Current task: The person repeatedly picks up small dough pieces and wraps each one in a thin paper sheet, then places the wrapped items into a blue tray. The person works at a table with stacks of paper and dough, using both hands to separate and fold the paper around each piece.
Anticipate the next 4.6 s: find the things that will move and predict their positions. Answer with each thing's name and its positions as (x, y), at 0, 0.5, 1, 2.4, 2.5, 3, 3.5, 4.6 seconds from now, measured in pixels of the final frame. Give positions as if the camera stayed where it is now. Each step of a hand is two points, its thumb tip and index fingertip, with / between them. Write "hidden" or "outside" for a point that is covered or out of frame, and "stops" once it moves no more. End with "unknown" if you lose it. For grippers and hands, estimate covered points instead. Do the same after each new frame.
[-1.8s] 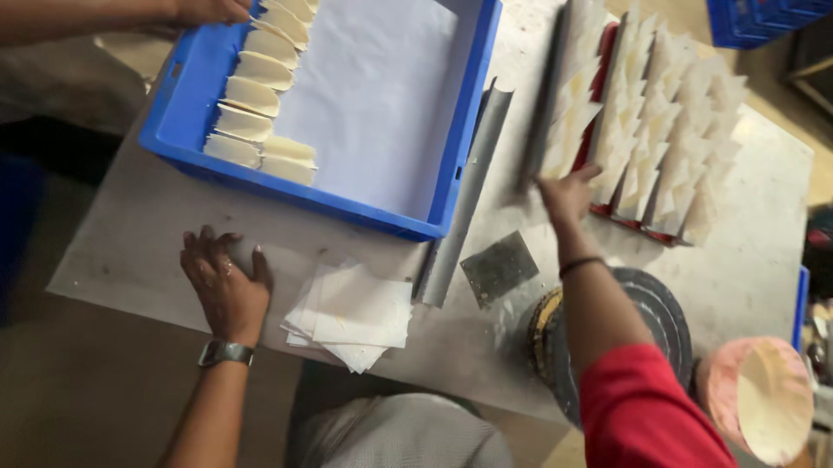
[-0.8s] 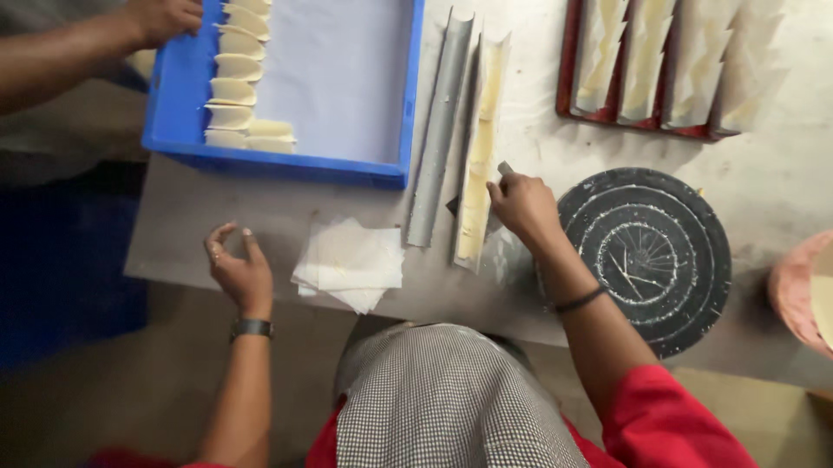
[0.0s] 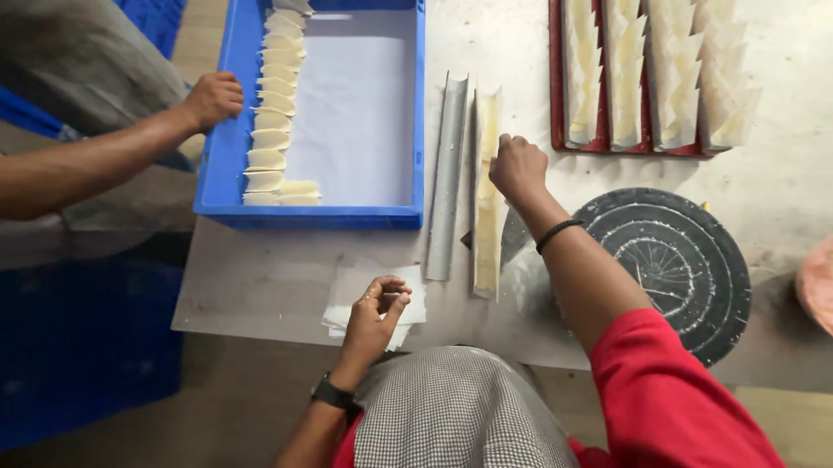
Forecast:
curved cream-colored piece: hidden hidden (490, 143) (414, 304) (408, 310) (308, 331) (364, 312) (316, 163)
translucent paper sheet: hidden hidden (495, 146) (453, 304) (449, 304) (427, 266) (365, 276) (365, 276)
left hand: (405, 296)/(403, 285) (389, 301)/(389, 292) (391, 304)/(390, 296) (421, 289)/(406, 255) (417, 292)/(409, 257) (268, 315)/(314, 273) (300, 290)/(372, 248) (355, 294)/(335, 286)
right hand: (498, 157)/(506, 151) (501, 161)/(507, 152) (510, 149)/(511, 156) (471, 280)/(445, 268) (468, 278)/(442, 267) (471, 260)/(467, 260) (384, 313)/(387, 297) unknown

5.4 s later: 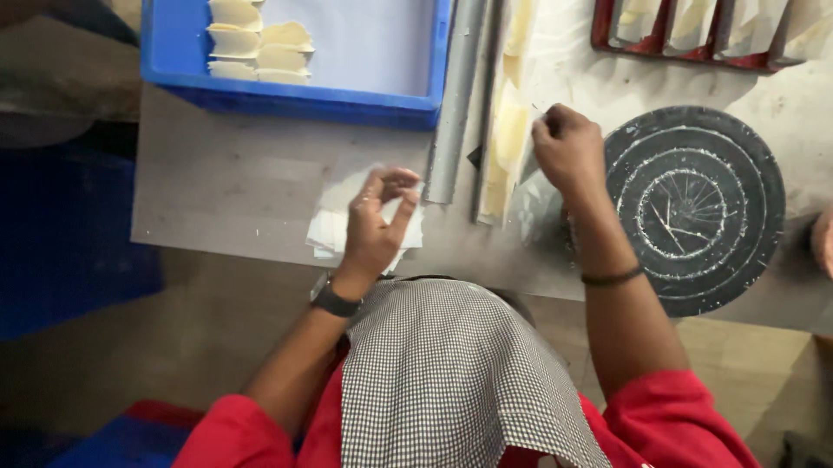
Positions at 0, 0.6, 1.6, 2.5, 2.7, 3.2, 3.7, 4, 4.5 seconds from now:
curved cream-colored piece: (512, 130) (432, 220) (394, 238) (402, 204) (423, 188) (358, 101) (291, 12) stops
translucent paper sheet: (517, 134) (457, 215) (452, 240) (351, 210) stops
left hand: (413, 193)/(411, 178) (431, 205)/(442, 188) (400, 233)/(403, 188) (343, 193)/(348, 162) (314, 184)/(316, 156) (302, 178)/(268, 164) (304, 181)/(272, 167) (297, 181)/(270, 166) (291, 174)/(269, 164)
right hand: (533, 123)/(539, 127) (493, 199)/(489, 208) (492, 211)/(478, 212) (410, 197)/(404, 184) (422, 179)/(417, 169) unknown

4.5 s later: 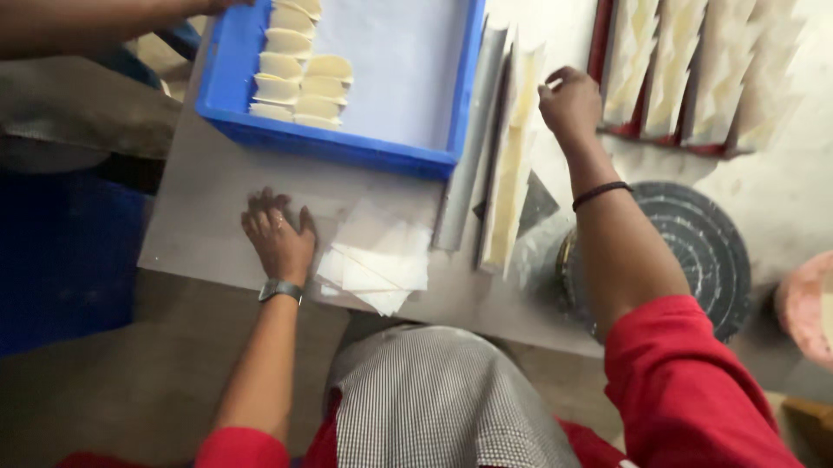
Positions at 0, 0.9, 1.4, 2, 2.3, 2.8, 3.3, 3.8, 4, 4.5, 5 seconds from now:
curved cream-colored piece: (526, 91) (453, 190) (449, 269) (435, 257) (403, 267) (302, 274) (380, 247) (366, 56) (352, 41) (335, 48) (335, 48)
translucent paper sheet: (528, 94) (461, 183) (456, 265) (466, 250) (457, 272) (419, 232) (412, 236) stops
left hand: (304, 210)/(285, 199) (430, 206)/(435, 188) (443, 255)/(452, 242) (418, 250)/(390, 215) (416, 261)/(403, 220) (251, 253)/(308, 222) (341, 233)/(388, 217) (318, 208)/(289, 194) (326, 213)/(300, 200) (326, 216)/(303, 203) (401, 250)/(393, 218)
right hand: (541, 85)/(548, 83) (484, 209)/(488, 201) (480, 253)/(475, 258) (495, 234)/(482, 226) (479, 250)/(463, 243) (457, 213)/(459, 211) (396, 251)/(404, 235) (391, 59)/(395, 52) (371, 36)/(373, 28) (384, 40)/(387, 28) (552, 209)/(553, 203)

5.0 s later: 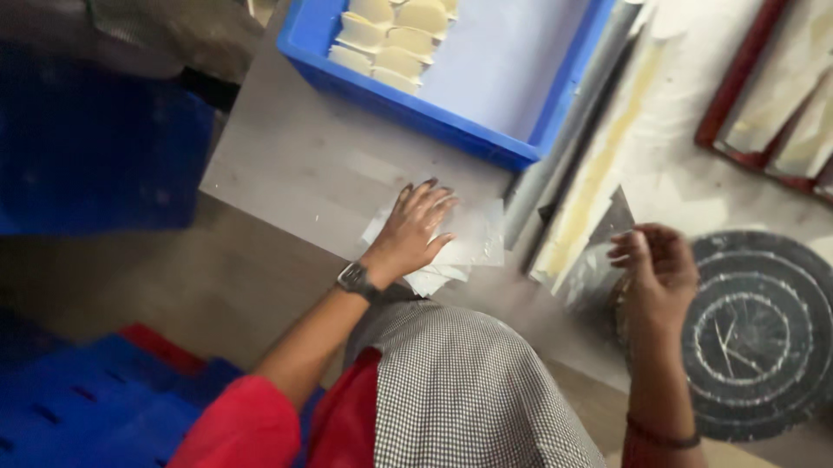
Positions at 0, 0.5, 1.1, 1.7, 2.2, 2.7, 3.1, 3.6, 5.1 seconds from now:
curved cream-colored piece: hidden hidden (569, 214) (566, 262) (510, 262) (493, 251) (502, 248) (472, 268) (507, 253)
translucent paper sheet: (469, 231) (410, 197) (409, 185) (409, 185) (409, 185) (409, 185) (409, 185) (409, 185) hidden
translucent paper sheet: hidden hidden (574, 215) (573, 261) (530, 257) (512, 255) (530, 253) (537, 284) (432, 222)
left hand: (451, 233)/(450, 196) (414, 202)/(405, 155) (440, 278)/(435, 205) (458, 263)/(458, 230) (537, 259)/(536, 233) (466, 223)/(502, 230) (493, 245)/(466, 193) (487, 270)/(488, 211) (491, 265)/(491, 229)
right hand: (633, 234)/(636, 226) (590, 264)/(597, 253) (590, 199)/(597, 205) (602, 256)/(597, 261) (545, 268)/(538, 270) (561, 257)/(548, 256) (550, 263)/(539, 249) (575, 279)/(548, 251) (518, 264)/(524, 254)

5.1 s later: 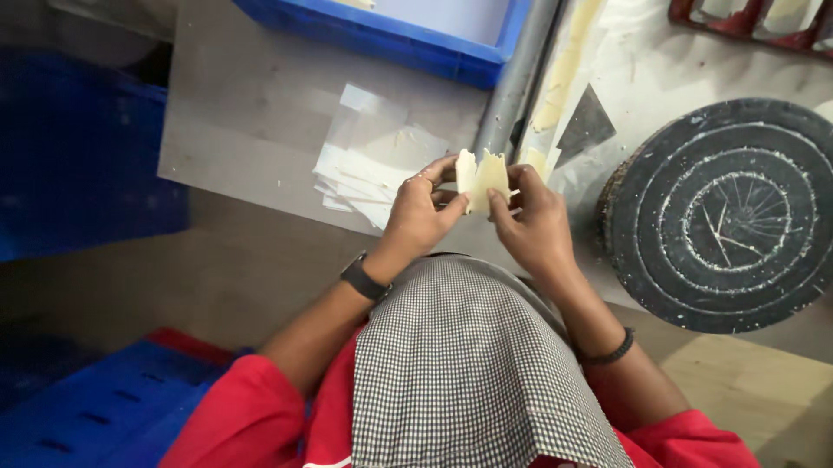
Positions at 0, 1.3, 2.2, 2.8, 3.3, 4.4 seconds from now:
curved cream-colored piece: (483, 181) outside hidden hidden hidden hidden
curved cream-colored piece: hidden (528, 173) (528, 173) (502, 203) (491, 199) (436, 206)
translucent paper sheet: hidden (530, 173) (530, 173) (505, 198) (499, 197) (494, 221)
left hand: (467, 196)/(463, 159) (451, 179)/(463, 163) (444, 190)/(450, 170) (461, 187)/(477, 183) (508, 189)/(510, 174) (457, 199)/(454, 145)
right hand: (493, 189)/(500, 178) outside (597, 146)/(592, 144) (498, 222)/(508, 229) (524, 207)/(521, 205) (534, 217)/(510, 204)

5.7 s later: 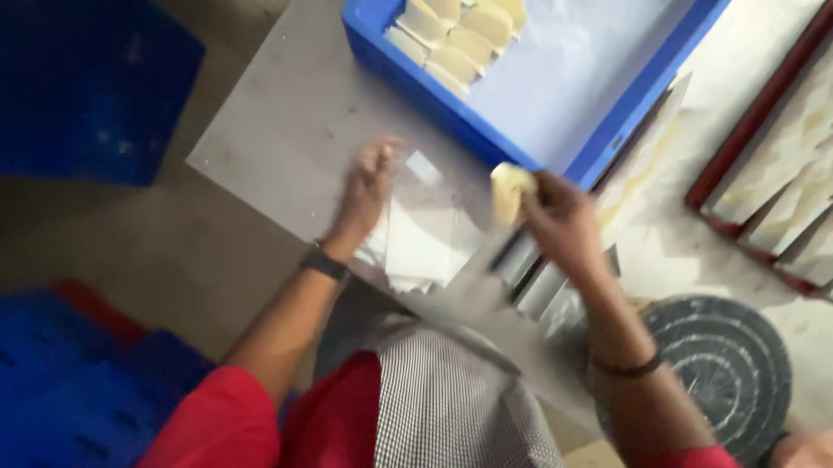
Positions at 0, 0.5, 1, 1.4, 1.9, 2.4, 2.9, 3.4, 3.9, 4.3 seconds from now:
curved cream-colored piece: (509, 192) (516, 122) (523, 48) outside outside hidden hidden hidden hidden hidden
curved cream-colored piece: hidden hidden hidden (589, 210) (604, 262) (486, 291) (477, 292) (493, 277) (437, 280) (335, 250)
translucent paper sheet: hidden hidden hidden (594, 212) (604, 253) (495, 288) (496, 298) (525, 292) (514, 323) (467, 216)
left hand: (388, 152)/(394, 143) (372, 155)/(350, 133) (364, 153)/(347, 131) (355, 136)/(338, 120) (424, 217)/(432, 210) (505, 281)/(507, 267) (478, 271)/(506, 275) (470, 266)/(456, 216) (459, 283)/(471, 240) (288, 219)/(359, 208)

